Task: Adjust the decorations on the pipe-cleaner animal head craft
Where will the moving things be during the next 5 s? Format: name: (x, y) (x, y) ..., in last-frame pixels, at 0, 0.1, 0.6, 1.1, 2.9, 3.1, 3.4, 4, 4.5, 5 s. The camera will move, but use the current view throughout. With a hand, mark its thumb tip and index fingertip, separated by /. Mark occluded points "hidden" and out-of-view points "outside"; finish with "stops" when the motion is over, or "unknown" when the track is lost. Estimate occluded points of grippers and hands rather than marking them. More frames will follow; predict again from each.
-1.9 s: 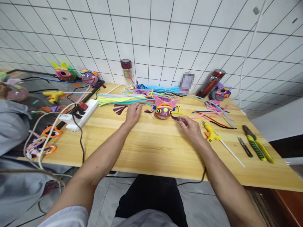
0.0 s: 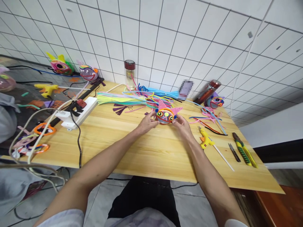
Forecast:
left hand: (160, 123)/(158, 114) (160, 123)/(159, 115) (159, 122)/(158, 115) (156, 118)/(154, 114) (147, 109)/(141, 117) (147, 105)/(144, 112) (161, 111)/(153, 102) (168, 125)/(158, 107) (157, 109)/(165, 113) (159, 110)/(168, 117)
right hand: (171, 121)/(171, 115) (172, 121)/(172, 114) (172, 120)/(172, 113) (172, 119)/(172, 112) (193, 121)/(191, 124) (187, 123)/(186, 127) (182, 126)/(180, 126) (174, 127)/(175, 116) (184, 123)/(180, 116) (178, 127)/(174, 119)

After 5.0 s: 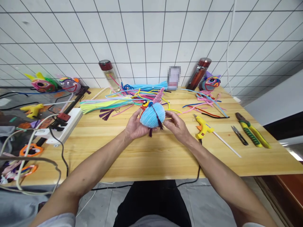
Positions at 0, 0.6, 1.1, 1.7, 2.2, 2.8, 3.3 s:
pipe-cleaner animal head with pink ears and tassels: (153, 114) (157, 114) (156, 115) (157, 114) (159, 113) (160, 112) (157, 116)
left hand: (141, 107)/(156, 112) (145, 109)/(153, 113) (153, 113)/(158, 113) (158, 121)/(153, 111) (159, 127)/(154, 107) (154, 117)/(150, 108) (160, 126)/(153, 109)
right hand: (163, 121)/(161, 112) (165, 118)/(165, 111) (161, 124)/(163, 110) (164, 122)/(164, 110) (165, 119)/(167, 108) (168, 117)/(168, 108) (169, 116)/(167, 112)

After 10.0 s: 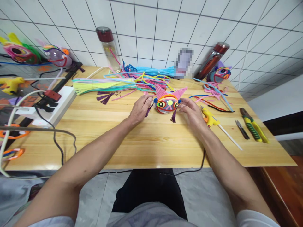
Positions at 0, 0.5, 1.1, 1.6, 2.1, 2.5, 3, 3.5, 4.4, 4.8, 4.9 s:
left hand: (151, 98)/(154, 99) (152, 97)/(155, 99) (152, 97)/(154, 101) (151, 96)/(154, 99) (159, 107)/(155, 96) (162, 114)/(159, 96) (162, 110)/(160, 99) (164, 112)/(159, 97) (163, 108)/(160, 102) stops
right hand: (180, 106)/(179, 100) (180, 106)/(179, 100) (180, 106)/(179, 100) (178, 107)/(177, 100) (179, 107)/(178, 100) (176, 112)/(174, 101) (174, 109)/(175, 102) (174, 110)/(173, 103) (175, 108)/(174, 101) stops

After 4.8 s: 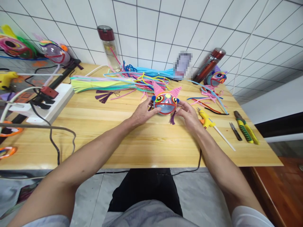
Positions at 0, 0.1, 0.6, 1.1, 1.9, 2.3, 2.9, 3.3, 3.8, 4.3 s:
left hand: (161, 108)/(158, 102) (161, 108)/(157, 103) (161, 109)/(157, 103) (162, 110)/(158, 99) (162, 109)/(156, 97) (162, 109)/(158, 98) (161, 110)/(158, 98) (161, 109)/(158, 98) (160, 113)/(157, 94) (160, 109)/(156, 96)

